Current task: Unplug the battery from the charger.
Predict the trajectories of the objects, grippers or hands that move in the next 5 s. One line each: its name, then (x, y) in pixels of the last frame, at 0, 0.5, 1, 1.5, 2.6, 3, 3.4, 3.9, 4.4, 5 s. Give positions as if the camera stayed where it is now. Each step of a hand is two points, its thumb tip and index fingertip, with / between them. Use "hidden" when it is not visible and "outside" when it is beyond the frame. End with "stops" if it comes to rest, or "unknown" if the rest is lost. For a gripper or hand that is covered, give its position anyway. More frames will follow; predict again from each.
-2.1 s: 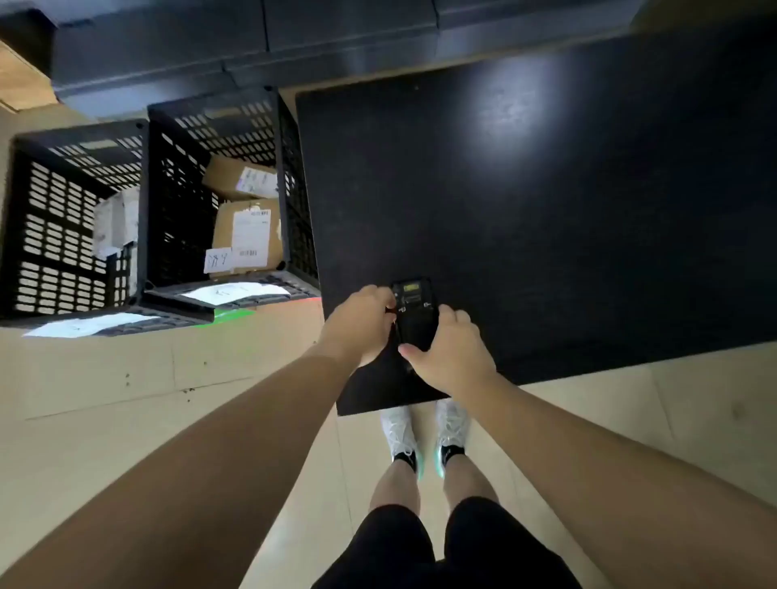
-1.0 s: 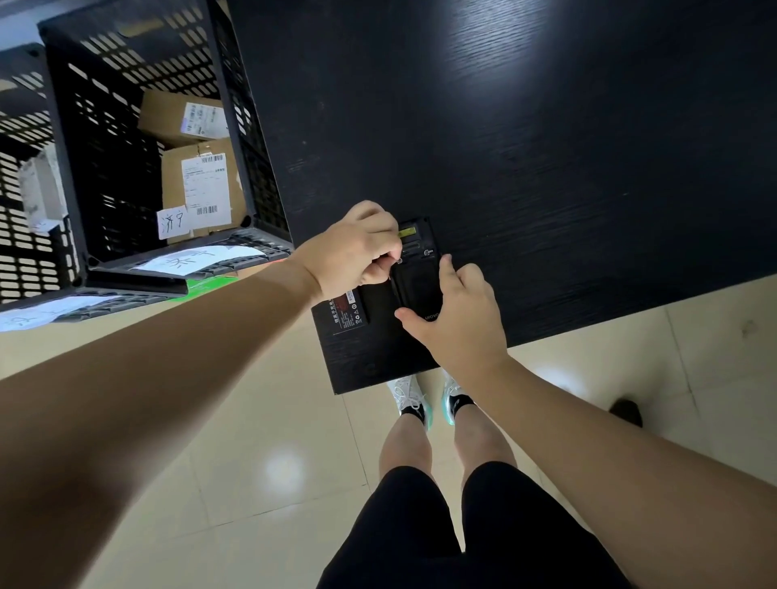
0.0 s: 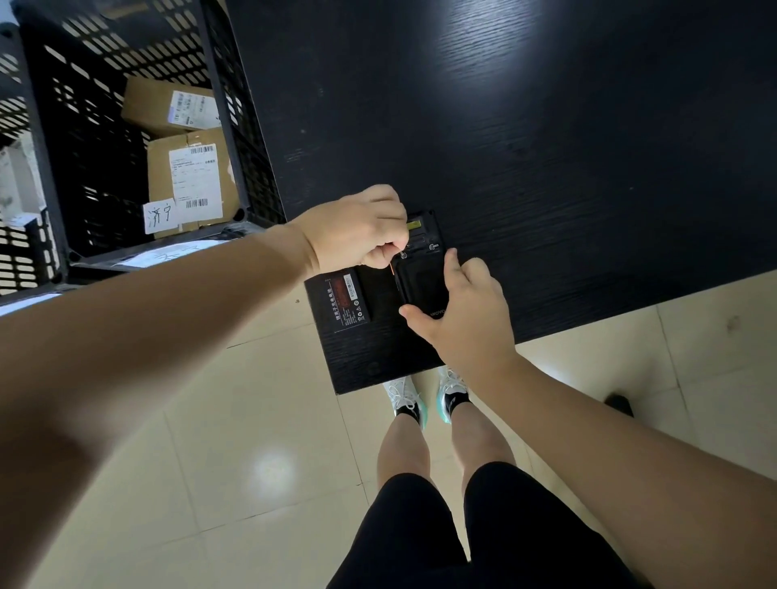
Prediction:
left hand: (381, 234)/(384, 248) (378, 240)/(385, 250) (466, 292)/(380, 256) (459, 283)/(378, 262) (461, 286)/(381, 261) (462, 287)/(380, 261) (462, 287)/(380, 259) (460, 308)/(393, 260) (450, 330)/(387, 260) (446, 327)/(382, 260)
right hand: (404, 304)/(458, 245) (402, 304)/(455, 246) (455, 246)/(449, 234) (444, 245)/(442, 245) (438, 233)/(433, 237) unknown

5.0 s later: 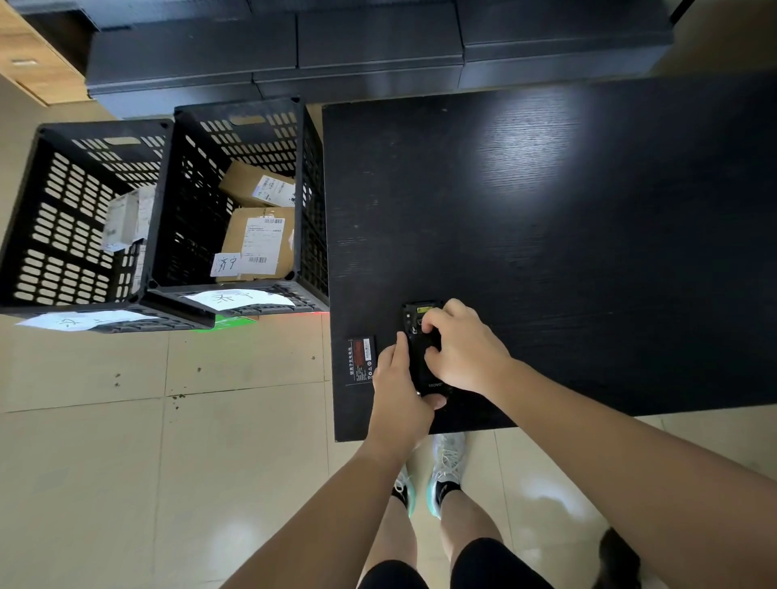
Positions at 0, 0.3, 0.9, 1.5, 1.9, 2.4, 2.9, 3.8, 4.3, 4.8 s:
black battery cover: (421, 357) (424, 355) (427, 357) (505, 348) (503, 353) (505, 354) (506, 355) (506, 355) (506, 355) hidden
black battery with red and white label: hidden hidden hidden (430, 361) (430, 361) (430, 361) (430, 361) (431, 360) (431, 360) (452, 318)
left hand: (440, 399)/(397, 333) (428, 381)/(410, 340) (426, 374)/(416, 344) (486, 368)/(487, 337) (494, 380)/(495, 353) (491, 368)/(479, 339) (416, 385)/(409, 356) (411, 392)/(405, 363) (421, 375)/(414, 364) (439, 335)/(432, 321)
right hand: (429, 347)/(423, 328) (428, 352)/(427, 331) (449, 361)/(452, 352) (519, 353)/(525, 340) (519, 361)/(524, 346) (515, 351)/(520, 336) (446, 380)/(450, 344) (451, 381)/(453, 352) (444, 373)/(440, 355) (464, 339)/(464, 314)

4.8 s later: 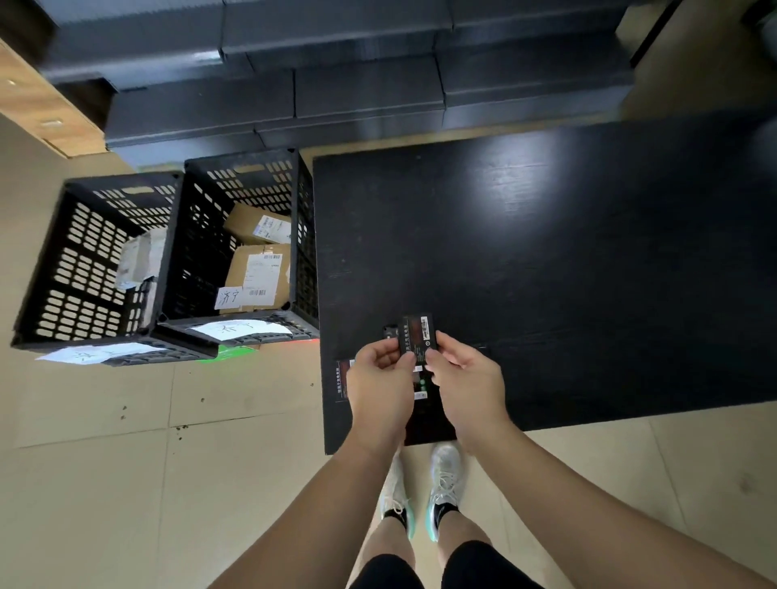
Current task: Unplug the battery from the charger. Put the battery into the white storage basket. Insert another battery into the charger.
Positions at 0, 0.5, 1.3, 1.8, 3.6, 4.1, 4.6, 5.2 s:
black battery with red and white label: (418, 338) outside outside outside outside outside outside outside
left hand: (408, 353)/(402, 341) (729, 288)/(739, 261) outside outside outside outside outside outside
right hand: (429, 355)/(429, 334) (766, 302)/outside outside outside outside unknown

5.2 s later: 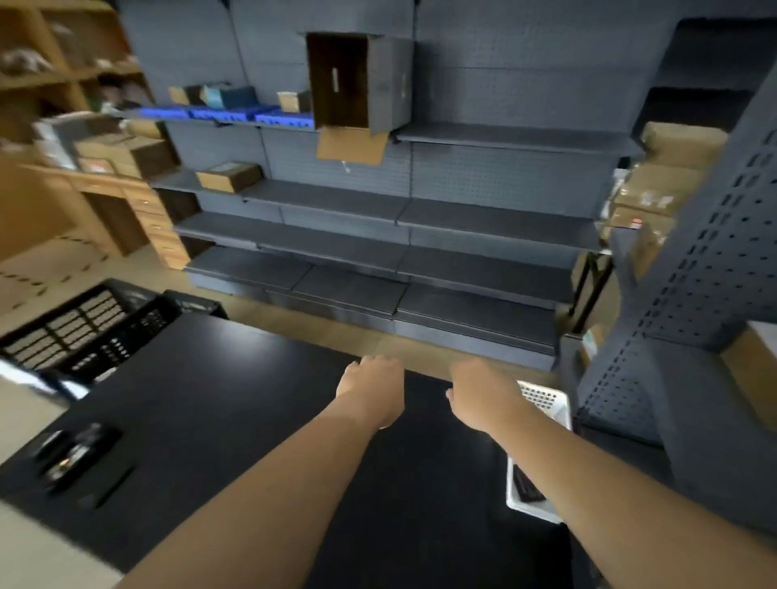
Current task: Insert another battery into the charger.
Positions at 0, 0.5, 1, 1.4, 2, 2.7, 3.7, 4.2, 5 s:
black battery with red and white label: (51, 446) (51, 446) (51, 446) (51, 446) (51, 446) (46, 440) (59, 460) (64, 454) (65, 453)
left hand: (390, 386)/(390, 378) outside outside outside outside (20, 433)/(32, 430) (36, 463)/(49, 454) (42, 461)/(54, 454) (47, 460)/(59, 450)
right hand: (454, 388)/(457, 386) outside/(9, 528) outside outside outside (16, 438)/(41, 437) (43, 463)/(49, 458) (50, 463)/(49, 461) (63, 464)/(74, 465)

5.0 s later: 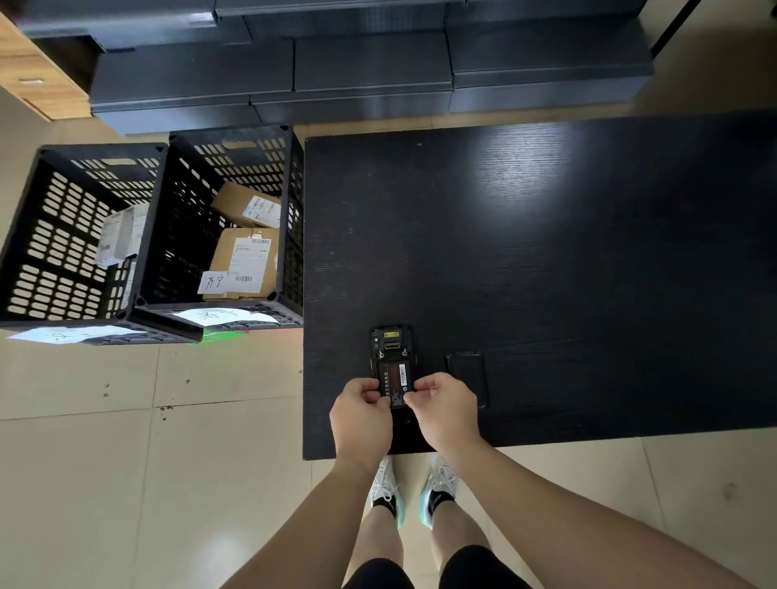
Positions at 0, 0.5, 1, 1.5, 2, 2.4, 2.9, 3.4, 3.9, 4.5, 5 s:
black battery cover: (467, 376) (467, 376) (464, 378) (463, 376) (441, 370) (391, 379) (393, 382) (394, 388) stops
left hand: (381, 399)/(379, 382) (379, 401)/(373, 382) (422, 391)/(422, 374) (457, 392)/(464, 370) (429, 370)/(414, 352) (376, 380)/(373, 361) (377, 384)/(373, 365) (378, 391)/(376, 372) (378, 389)/(375, 370) (379, 373)/(371, 365) (386, 359)/(374, 352)
right hand: (408, 393)/(416, 386) (409, 396)/(419, 385) (473, 377)/(475, 368) (479, 385)/(484, 371) (455, 373)/(464, 365) (403, 381)/(412, 371) (404, 382)/(413, 373) (406, 391)/(415, 380) (408, 387)/(415, 378) (408, 373)/(417, 368) (408, 357)/(419, 353)

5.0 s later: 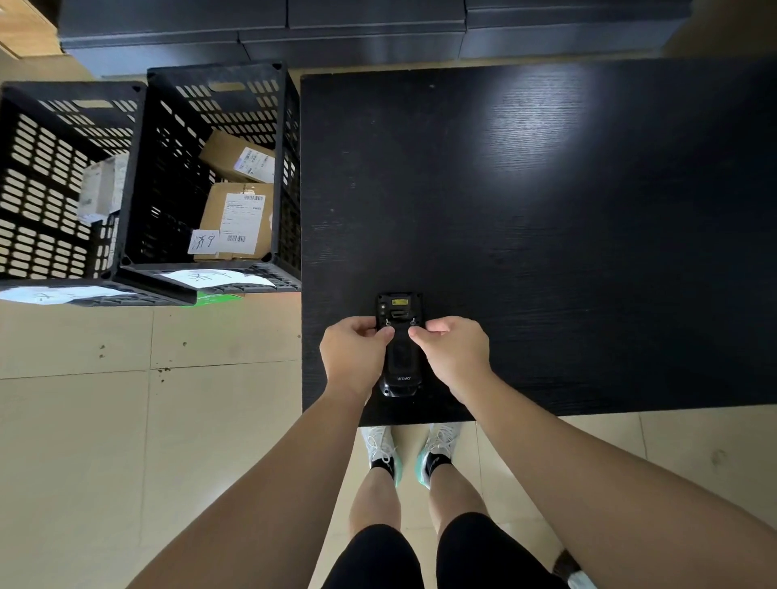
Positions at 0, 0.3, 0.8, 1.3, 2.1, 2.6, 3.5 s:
left hand: (391, 327)/(378, 319) (389, 329)/(377, 319) (380, 325)/(377, 320) (381, 322)/(381, 323) (375, 320)/(373, 326) (395, 333)/(380, 313) (408, 352)/(380, 290)
right hand: (415, 325)/(426, 321) (413, 325)/(426, 321) (398, 331)/(422, 328) (398, 330)/(423, 324) (398, 330)/(423, 324) (405, 325)/(428, 320) (416, 317)/(417, 318)

